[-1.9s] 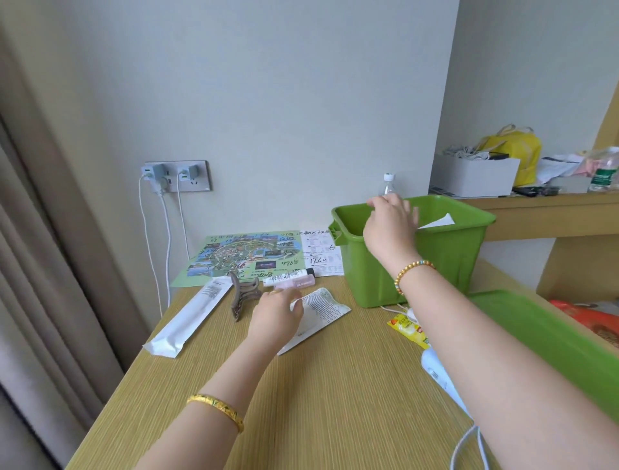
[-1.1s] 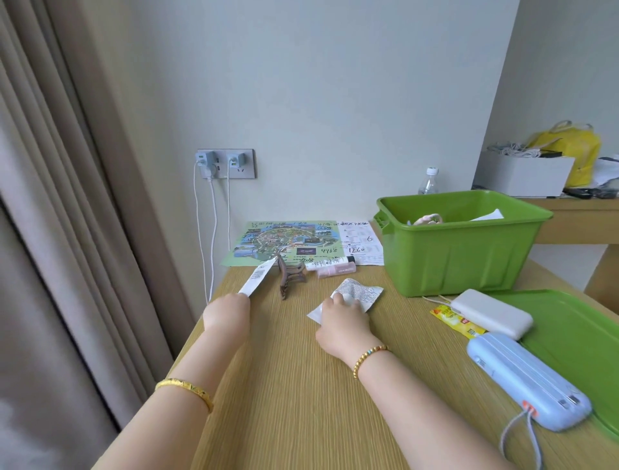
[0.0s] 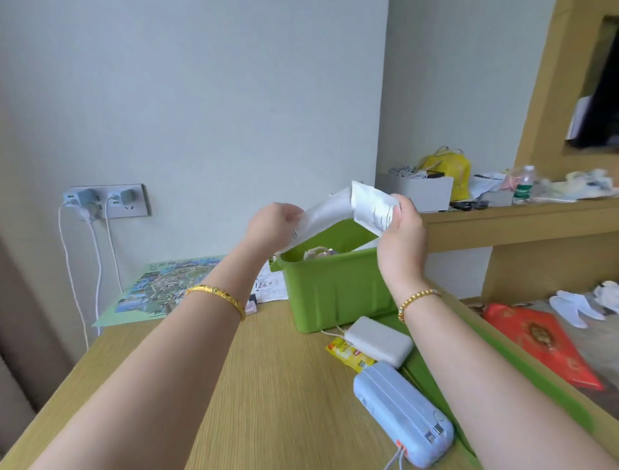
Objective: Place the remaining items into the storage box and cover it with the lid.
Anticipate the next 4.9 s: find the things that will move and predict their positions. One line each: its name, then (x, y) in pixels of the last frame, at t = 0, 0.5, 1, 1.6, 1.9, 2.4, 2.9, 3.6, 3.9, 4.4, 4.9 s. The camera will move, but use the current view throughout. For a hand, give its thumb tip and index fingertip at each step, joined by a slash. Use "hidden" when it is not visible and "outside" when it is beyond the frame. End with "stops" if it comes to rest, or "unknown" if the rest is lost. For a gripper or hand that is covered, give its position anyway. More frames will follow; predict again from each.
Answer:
long narrow white packet: (317, 218) (334, 246) (317, 247) (307, 249) stops
wide white printed pouch: (373, 208) (351, 213) (329, 240) (323, 243) stops
white tube with black cap: (225, 305) (225, 305) (225, 305) (225, 305) (225, 305) (241, 309) (240, 332) (328, 242) hidden hidden hidden
small pink tube: (251, 306) (251, 306) (251, 306) (251, 306) (251, 306) (246, 322) (259, 342) (352, 244) (345, 247) (332, 251) (332, 251)
brown hair claw clip: (174, 325) (174, 325) (174, 325) (174, 325) (174, 325) (174, 325) (174, 325) (174, 325) (174, 325) (169, 321) (227, 332)
yellow sachet: (350, 355) (350, 355) (350, 355) (350, 355) (350, 355) (350, 355) (350, 355) (350, 355) (350, 355) (362, 362) (323, 358)
left hand: (291, 219)/(306, 219) (300, 232)/(300, 220) (291, 239)/(298, 243) (196, 322)/(202, 310) (203, 313)/(213, 293) (217, 320)/(224, 318) (219, 342)/(220, 340) (301, 249)/(311, 253) (281, 250)/(288, 261) (190, 345)/(186, 321) (194, 360)/(215, 345)
right hand: (402, 214)/(387, 200) (390, 194)/(385, 190) (340, 228)/(349, 244) (242, 320)/(230, 302) (248, 326)/(235, 296) (255, 323)/(249, 309) (267, 344)/(272, 331) (369, 247)/(355, 244) (350, 260)/(331, 241) (319, 359)/(316, 352) (287, 378)/(288, 365)

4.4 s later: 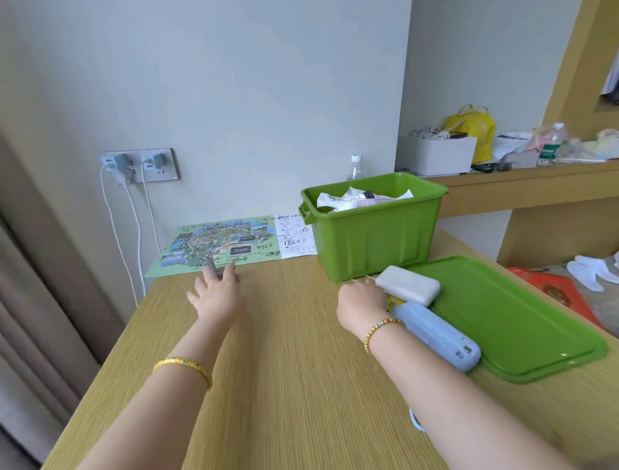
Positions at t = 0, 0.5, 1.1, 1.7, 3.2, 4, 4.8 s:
brown hair claw clip: (213, 270) (265, 280) (250, 255) (351, 173) (363, 191) stops
yellow sachet: (392, 303) (356, 300) (312, 269) (382, 167) (408, 194) hidden hidden
white power bank: (408, 285) (408, 285) (408, 285) (408, 285) (397, 283) (391, 185) (387, 197)
left hand: (234, 290)/(228, 270) (240, 302)/(256, 291) (239, 276)/(241, 258) (326, 175)/(333, 172) (389, 311)/(385, 291) (357, 194)/(360, 177) (373, 184)/(377, 182)
right hand: (353, 301)/(348, 296) (324, 316)/(324, 306) (330, 279)/(321, 268) (390, 170)/(388, 180) (400, 304)/(413, 280) (402, 214)/(408, 166) (413, 181)/(392, 190)

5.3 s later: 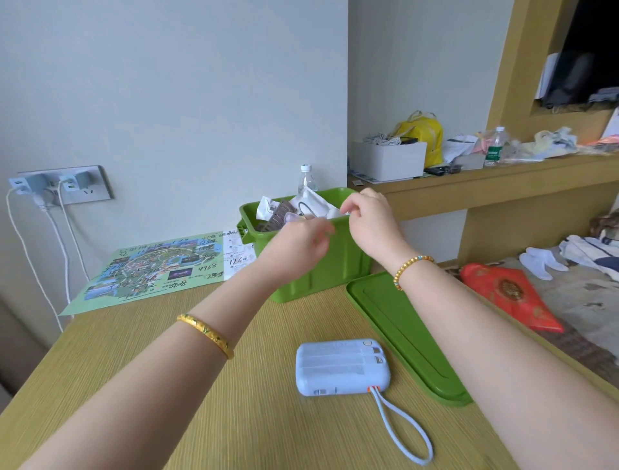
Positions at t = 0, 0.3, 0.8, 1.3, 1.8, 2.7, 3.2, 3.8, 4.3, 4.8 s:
white power bank: (317, 204) (317, 204) (317, 204) (317, 204) (317, 204) (317, 204) (288, 211) (283, 222) (294, 225) (294, 225)
light blue power bank with strap: (342, 366) (344, 375) (313, 356) (292, 198) (299, 209) (301, 216) (262, 236) (254, 242) stops
green plastic storage box: (314, 254) (314, 254) (314, 254) (314, 254) (314, 254) (314, 247) (286, 270) (281, 274) stops
left hand: (324, 237)/(331, 229) (339, 394)/(337, 335) (309, 382)/(300, 320) (289, 226)/(274, 172) (299, 221)/(279, 203) (284, 213)/(273, 232) (237, 229)/(224, 239) (258, 221)/(258, 215) (263, 197)/(272, 192) (365, 323)/(393, 311)
right hand: (360, 209)/(341, 211) (351, 286)/(333, 296) (323, 379)/(313, 318) (313, 213)/(304, 165) (356, 212)/(336, 208) (319, 229)/(328, 228) (282, 222)/(289, 238) (282, 223)/(286, 232) (316, 198)/(306, 204) (426, 302)/(411, 308)

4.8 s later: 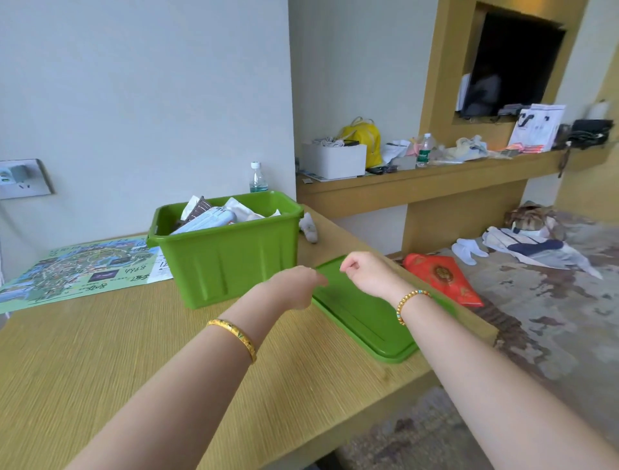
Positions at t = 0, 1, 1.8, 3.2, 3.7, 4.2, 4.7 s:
green plastic lid: (377, 308) (353, 218) (232, 175) (233, 216) (238, 217) (201, 184) (110, 200)
green plastic storage box: (230, 250) (230, 250) (230, 250) (230, 250) (234, 250) (186, 215) (105, 228)
left hand: (303, 286)/(327, 277) (321, 233)/(303, 200) (124, 166)/(139, 192) (153, 223)/(164, 221) (166, 226)/(155, 230) (111, 195)/(91, 191) (28, 216)/(25, 214)
right hand: (351, 266)/(340, 272) (382, 230)/(377, 217) (294, 148)/(317, 129) (299, 207)/(292, 201) (286, 206)/(291, 211) (248, 182)/(254, 183) (168, 202)/(171, 198)

